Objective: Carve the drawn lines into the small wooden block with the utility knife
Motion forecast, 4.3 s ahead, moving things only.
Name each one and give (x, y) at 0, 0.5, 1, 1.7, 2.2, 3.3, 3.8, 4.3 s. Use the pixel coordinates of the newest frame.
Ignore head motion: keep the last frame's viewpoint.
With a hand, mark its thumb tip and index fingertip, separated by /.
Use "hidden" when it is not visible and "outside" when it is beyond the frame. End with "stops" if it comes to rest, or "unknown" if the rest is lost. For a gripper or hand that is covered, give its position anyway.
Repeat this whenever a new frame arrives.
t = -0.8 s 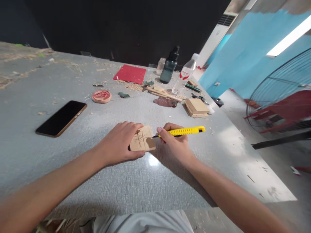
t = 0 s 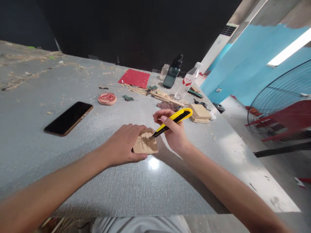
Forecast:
yellow utility knife: (172, 121) (175, 124) (183, 140) (172, 124) (170, 120) (182, 156) (178, 134) (159, 119)
right hand: (159, 117)/(159, 114) (163, 119)/(163, 120) (172, 125)/(164, 127) (152, 120)/(145, 124) (152, 119)/(147, 122) (170, 146)/(162, 144) (160, 129)/(155, 132) (138, 127)/(139, 130)

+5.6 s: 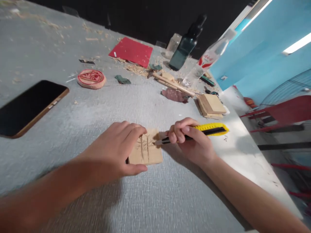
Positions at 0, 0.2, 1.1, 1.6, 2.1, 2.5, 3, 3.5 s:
yellow utility knife: (194, 133) (189, 132) (192, 125) (185, 126) (186, 125) (175, 99) (167, 87) (163, 89)
left hand: (142, 166)/(146, 136) (139, 164)/(146, 135) (140, 160)/(143, 133) (141, 160)/(142, 132) (137, 160)/(142, 130) (139, 137)/(139, 110) (139, 125)/(138, 100) (138, 129)/(137, 101)
right hand: (180, 126)/(179, 127) (181, 127)/(173, 130) (179, 125)/(176, 129) (175, 131)/(168, 131) (175, 127)/(171, 130) (159, 99)/(159, 107) (157, 91)/(153, 91) (154, 91)/(152, 95)

